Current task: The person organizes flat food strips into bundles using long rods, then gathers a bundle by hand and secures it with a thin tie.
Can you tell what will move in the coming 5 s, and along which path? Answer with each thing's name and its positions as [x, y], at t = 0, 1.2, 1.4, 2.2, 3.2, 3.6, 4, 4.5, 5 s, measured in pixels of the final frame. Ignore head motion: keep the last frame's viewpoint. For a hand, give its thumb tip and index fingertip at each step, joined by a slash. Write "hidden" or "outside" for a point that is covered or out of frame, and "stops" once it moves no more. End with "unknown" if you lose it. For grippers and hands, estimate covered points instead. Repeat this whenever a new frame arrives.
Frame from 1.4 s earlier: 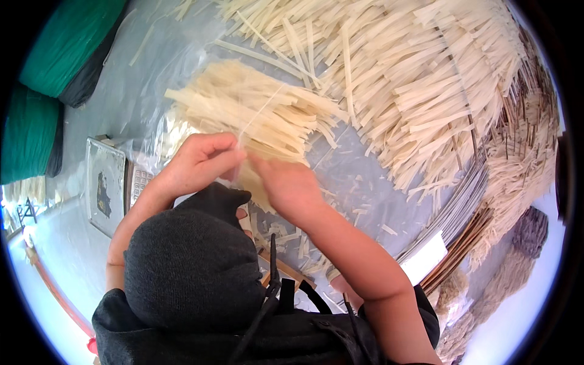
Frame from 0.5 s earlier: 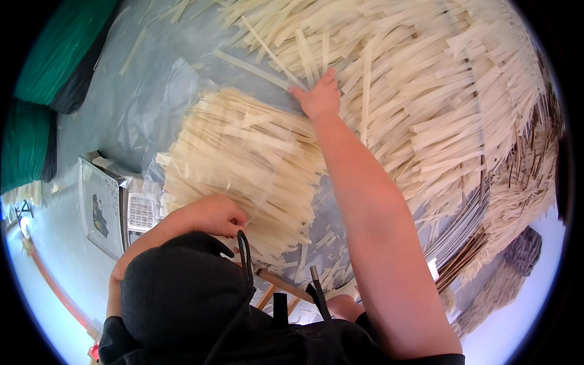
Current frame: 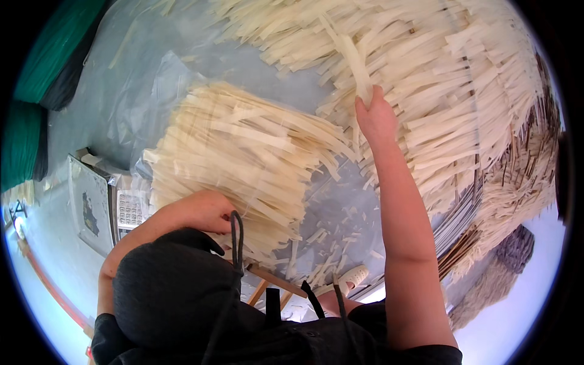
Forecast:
small handful of pale noodle strips: [360, 73] [295, 223] [257, 214] hidden hidden hidden hidden hidden hidden
single pale noodle strip: [360, 104] [360, 104] [360, 104] [354, 115] [412, 143] [341, 212] hidden hidden hidden
clear plastic bag of noodle strips: [233, 160] [234, 176] [230, 173] [233, 160] [230, 159] [232, 163] [233, 161] [235, 160] [241, 164]
left hand: [234, 227]/[226, 225] [227, 205]/[224, 216] [235, 217]/[228, 222] [230, 203]/[228, 187] [231, 193]/[238, 173] [227, 187]/[233, 165] [235, 193]/[242, 174] [235, 207]/[243, 184] [233, 226]/[242, 201]
right hand: [358, 103]/[367, 94] [336, 234]/[334, 214] [300, 220]/[292, 196] [347, 136]/[345, 140] [425, 179]/[429, 167] [385, 238]/[379, 225] [359, 192]/[344, 192] [255, 246]/[243, 243] [440, 238]/[437, 231]

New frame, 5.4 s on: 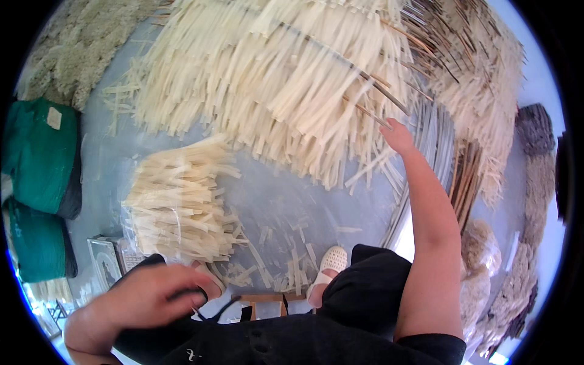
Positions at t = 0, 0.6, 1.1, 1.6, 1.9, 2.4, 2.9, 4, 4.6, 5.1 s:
long brown wooden rod: [336, 55] [298, 53] [297, 62] [331, 112] [314, 161] [323, 148] [331, 178] [311, 175] [315, 168] [313, 195]
large bundle of pale flat noodle strips: [318, 80] [283, 88] [265, 100] [299, 151] [301, 176] [306, 160] [328, 190] [309, 191] [330, 194] [330, 214]
left hand: [200, 301]/[209, 279] [206, 264]/[209, 246] [219, 286]/[226, 262] [178, 254]/[183, 238] [204, 204]/[209, 181] [230, 114]/[239, 75] [252, 145]/[247, 127] [237, 149]/[233, 133] [211, 99]/[240, 107] [270, 165]/[290, 177]
right hand: [380, 129]/[386, 120] [358, 115]/[359, 114] [393, 164]/[401, 165] [430, 247]/[433, 245] [412, 246]/[417, 246] [419, 247]/[424, 250] [416, 238]/[420, 232] [393, 226]/[396, 219] [401, 234]/[406, 232] [376, 234]/[376, 225]

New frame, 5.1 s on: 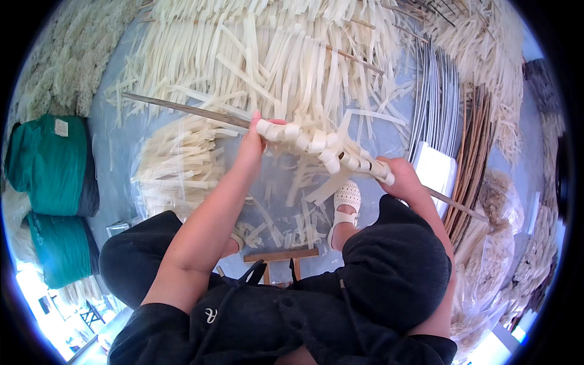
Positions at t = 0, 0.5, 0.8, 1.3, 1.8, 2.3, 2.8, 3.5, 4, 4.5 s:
long brown wooden rod: [306, 140] [313, 154] [330, 163] [382, 179] [463, 236] [488, 175] [453, 197] [464, 204] hidden hidden
large bundle of pale flat noodle strips: [319, 151] [283, 178] [283, 171] [288, 166] [276, 173] [282, 161] stops
left hand: [255, 113]/[281, 124] [250, 127]/[246, 138] [346, 178]/[353, 153] [337, 159]/[343, 154] [301, 156]/[304, 139] [478, 212]/[463, 191] [492, 149]/[463, 105] [188, 166]/[193, 150] [304, 213]/[314, 201] [283, 180]/[289, 173]
right hand: [379, 174]/[377, 165] [361, 187]/[366, 186] [365, 185]/[371, 182] [438, 221]/[440, 216] [509, 313]/[513, 310] [474, 278]/[478, 274] [435, 298]/[437, 300] [434, 277]/[443, 275] [490, 226]/[493, 210] [400, 139]/[397, 95]

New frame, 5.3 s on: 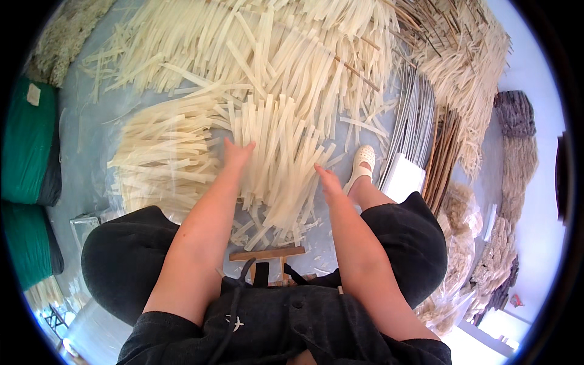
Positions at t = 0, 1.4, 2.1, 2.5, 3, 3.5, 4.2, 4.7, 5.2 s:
large bundle of pale flat noodle strips: [278, 164] [282, 178] [294, 186] [295, 190] [289, 197] stops
small bunch of long pale noodle strips: [254, 59] [254, 59] [254, 59] [254, 59] [254, 59] [232, 91] [232, 92] [271, 115] [291, 217]
left hand: [252, 143]/[226, 138] [278, 193]/[265, 184] [278, 181]/[272, 180] [274, 177]/[265, 178] [275, 183]/[266, 181] [274, 185]/[266, 181] [272, 180]/[269, 177] [256, 130]/[261, 137] [313, 155]/[323, 145]
right hand: [316, 166]/[323, 171] [245, 129]/[251, 118] [302, 112]/[304, 109] [296, 119]/[301, 100] [247, 92]/[269, 60] [240, 108]/[263, 85] [238, 106]/[240, 104] [290, 132]/[290, 128] [296, 222]/[303, 215]

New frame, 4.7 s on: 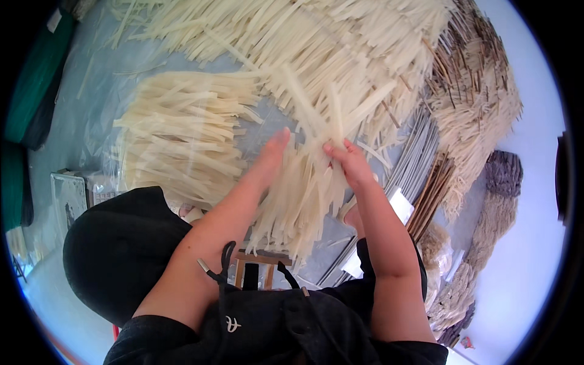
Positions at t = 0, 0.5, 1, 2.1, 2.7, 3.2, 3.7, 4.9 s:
large bundle of pale flat noodle strips: [299, 199] [299, 199] [299, 199] [299, 199] [288, 196] [277, 189] [297, 189] [289, 196]
small bunch of long pale noodle strips: [328, 132] [352, 220] [365, 274] [354, 220] hidden hidden hidden hidden
left hand: [290, 135]/[286, 140] [362, 185]/[364, 174] [372, 248]/[371, 233] [359, 168]/[347, 156] [265, 178]/[247, 167] [278, 180]/[261, 170] [290, 189]/[278, 181] [275, 185]/[262, 183]
right hand: [326, 148]/[324, 144] [328, 240]/[329, 233] [455, 196]/[448, 169] [329, 208]/[342, 168] [316, 200]/[333, 192] [287, 193]/[307, 180] [319, 185]/[342, 171] [293, 177]/[299, 171]

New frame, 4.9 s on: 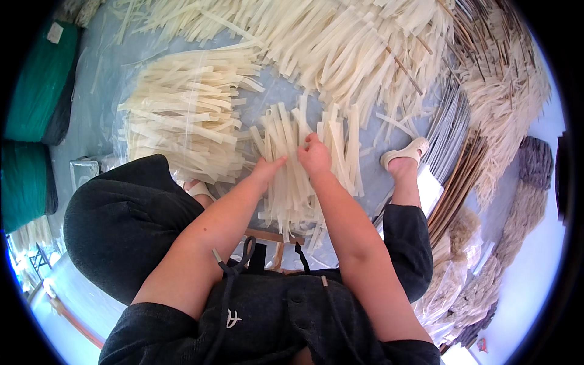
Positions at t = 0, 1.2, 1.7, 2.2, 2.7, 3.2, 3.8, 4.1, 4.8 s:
large bundle of pale flat noodle strips: [301, 169] [302, 169] [307, 167] [293, 165] [299, 164] [305, 161] [308, 168] [332, 148] [180, 85]
left hand: [283, 158]/[273, 157] [284, 157]/[271, 158] [283, 158]/[269, 158] [284, 144]/[274, 157] [316, 160]/[307, 151] [288, 165]/[277, 150] [300, 169]/[298, 163] [316, 152]/[317, 135] [191, 97]/[215, 64]
right hand: [301, 148]/[309, 141] [297, 143]/[297, 144] [362, 139]/[369, 139] [289, 159]/[317, 145] [283, 177]/[316, 144] [301, 165]/[328, 139] [297, 172]/[312, 154] [316, 160]/[334, 130] [207, 84]/[241, 18]

